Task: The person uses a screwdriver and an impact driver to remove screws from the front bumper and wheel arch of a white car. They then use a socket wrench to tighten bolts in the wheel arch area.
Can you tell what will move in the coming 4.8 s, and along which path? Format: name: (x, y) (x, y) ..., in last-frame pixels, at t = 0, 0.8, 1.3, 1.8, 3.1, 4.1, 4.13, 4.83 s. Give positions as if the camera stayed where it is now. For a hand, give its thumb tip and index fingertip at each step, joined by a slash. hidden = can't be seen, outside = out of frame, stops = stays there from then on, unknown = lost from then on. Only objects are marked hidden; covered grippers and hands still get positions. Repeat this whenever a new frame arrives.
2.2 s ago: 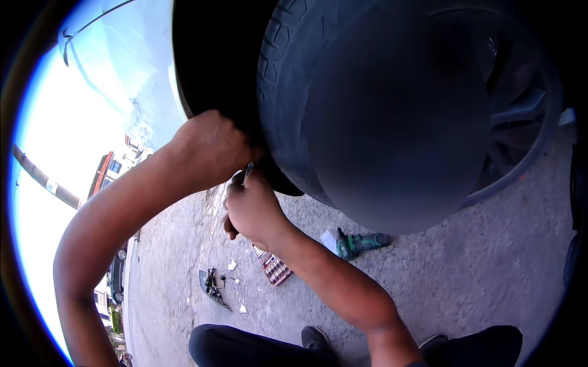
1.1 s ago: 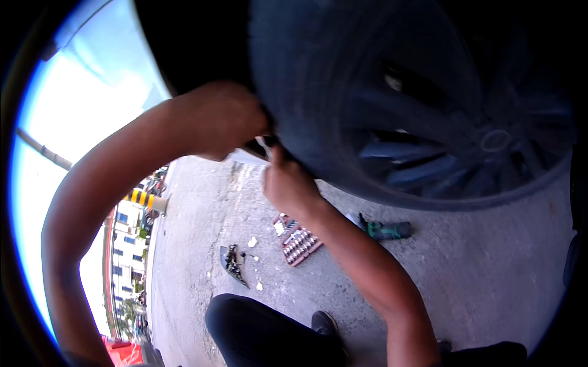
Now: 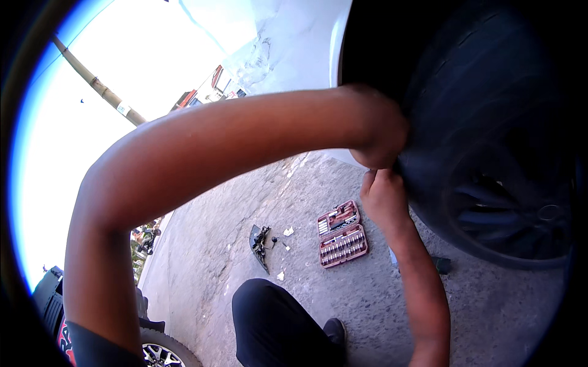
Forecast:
ratchet wrench with black handle: (369, 170) (352, 177) (381, 168) (369, 182) (352, 183) (371, 172) (348, 180) (375, 165)
left hand: (377, 150)/(365, 143) (365, 151)/(349, 145) (363, 141)/(350, 139) (363, 139)/(350, 133) (361, 139)/(347, 138) (368, 142)/(349, 139) (366, 142)/(348, 139) (372, 144)/(353, 143)
right hand: (373, 170)/(379, 157) (335, 173)/(342, 161) (377, 182)/(391, 155) (370, 191)/(382, 188) (363, 160)/(374, 185) (362, 163)/(374, 186) (357, 163)/(370, 187) (365, 161)/(377, 191)

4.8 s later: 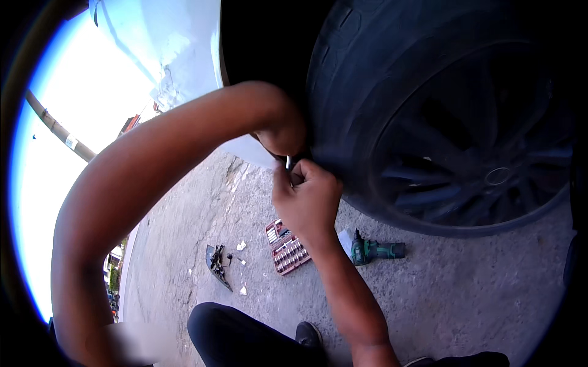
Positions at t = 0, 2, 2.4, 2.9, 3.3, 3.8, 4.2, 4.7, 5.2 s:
ratchet wrench with black handle: (288, 165) (291, 158) (264, 173) (296, 160) (263, 174) (299, 164) (312, 182) (330, 212) (338, 206)
small metal socket bit: hidden hidden hidden hidden hidden hidden (299, 157) (317, 195) (327, 192)
left hand: (286, 145)/(268, 147) (289, 141)/(275, 142) (289, 140)/(277, 139) (288, 138)/(278, 138) (283, 139)/(275, 140) (268, 137)/(272, 137) (280, 141)/(285, 134) (280, 149)/(288, 135) (294, 141)/(301, 129)
right hand: (277, 163)/(295, 190) (281, 164)/(288, 180) (279, 160)/(286, 179) (288, 163)/(298, 173) (281, 161)/(287, 175) (296, 163)/(306, 151) (307, 179)/(317, 163) (325, 209)/(331, 198) (334, 212)/(336, 202)

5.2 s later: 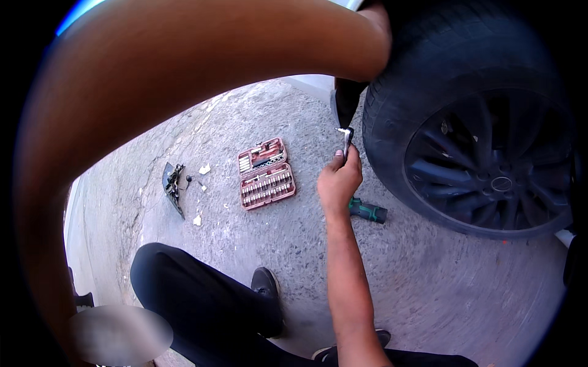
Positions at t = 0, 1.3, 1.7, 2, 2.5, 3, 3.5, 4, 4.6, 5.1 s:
ratchet wrench with black handle: (347, 149) (353, 159) (348, 159) (350, 139) (351, 136) (351, 137) (349, 135) (348, 136) (351, 135) (353, 130)
small metal socket bit: (341, 130) (347, 143) (345, 142) hidden hidden hidden hidden hidden hidden (355, 111)
left hand: (340, 64)/(348, 57) (281, 165)/(272, 158) (267, 198)/(257, 198) (328, 142)/(320, 127) (341, 131)/(334, 131) (339, 134)/(333, 133) stops
right hand: (341, 153)/(347, 144) (346, 163)/(353, 156) (341, 163)/(346, 160) (343, 143)/(350, 141) (345, 137)/(351, 132) (345, 140)/(347, 139) (343, 139)/(345, 140) (341, 138)/(346, 136) (347, 133)/(352, 126) (339, 141)/(344, 139)

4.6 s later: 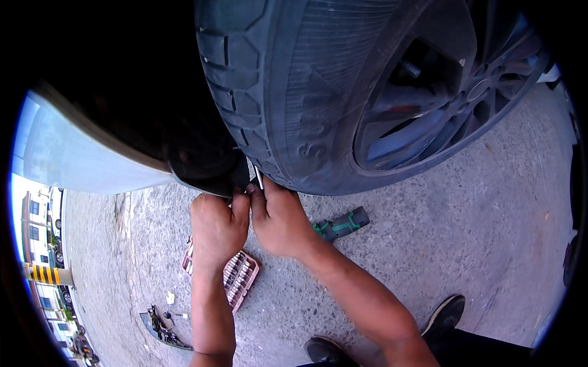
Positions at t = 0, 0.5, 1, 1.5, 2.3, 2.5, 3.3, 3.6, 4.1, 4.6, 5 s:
ratchet wrench with black handle: (260, 181) (257, 172) (257, 169) (260, 166) (261, 163) (261, 161) (258, 166) (259, 166) (236, 206) (239, 203) (268, 181)
small metal socket bit: hidden (240, 147) (240, 146) (240, 145) (243, 145) (243, 143) (239, 144) (241, 144) (226, 148) (234, 145) (241, 141)
left hand: (241, 191)/(236, 198) (241, 196)/(236, 192) (243, 195)/(238, 193) (233, 180)/(231, 187) (235, 189)/(231, 192) (236, 190)/(239, 181) (199, 171)/(223, 147) (212, 167)/(231, 144) (238, 163)/(236, 151) (230, 168)/(237, 154) (203, 165)/(238, 137)
right hand: (252, 185)/(253, 168) (251, 203)/(256, 191) (256, 203)/(262, 175) (264, 197)/(268, 175) (263, 200)/(267, 176) (264, 195)/(269, 173) (243, 199)/(261, 180) (247, 189)/(259, 177) (213, 185)/(217, 206) (231, 184)/(242, 207) (270, 211)/(273, 189)

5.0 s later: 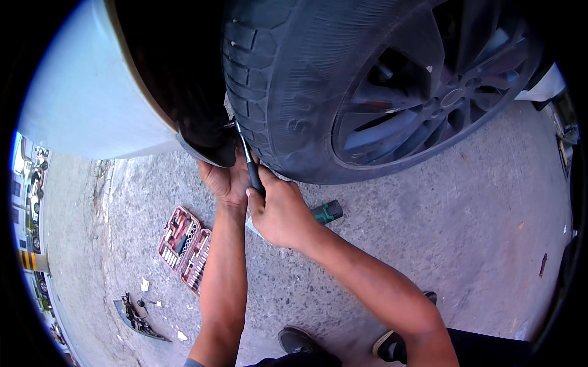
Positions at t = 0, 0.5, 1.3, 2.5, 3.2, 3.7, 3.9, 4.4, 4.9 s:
ratchet wrench with black handle: (250, 163) (252, 160) (235, 208) (284, 272) hidden hidden hidden hidden hidden
small metal socket bit: (229, 125) (229, 125) (208, 169) (241, 267) hidden hidden hidden hidden hidden
left hand: (190, 146)/(225, 122) (195, 150)/(222, 127) (205, 205)/(230, 195) (236, 265)/(236, 269) (224, 159)/(205, 166) (216, 165)/(212, 171) stops
right hand: (250, 191)/(254, 172) (250, 190)/(258, 183) (234, 208)/(244, 197) (261, 267)/(266, 255) (235, 161)/(235, 160) (235, 132)/(237, 123) (228, 129)/(234, 117) stops

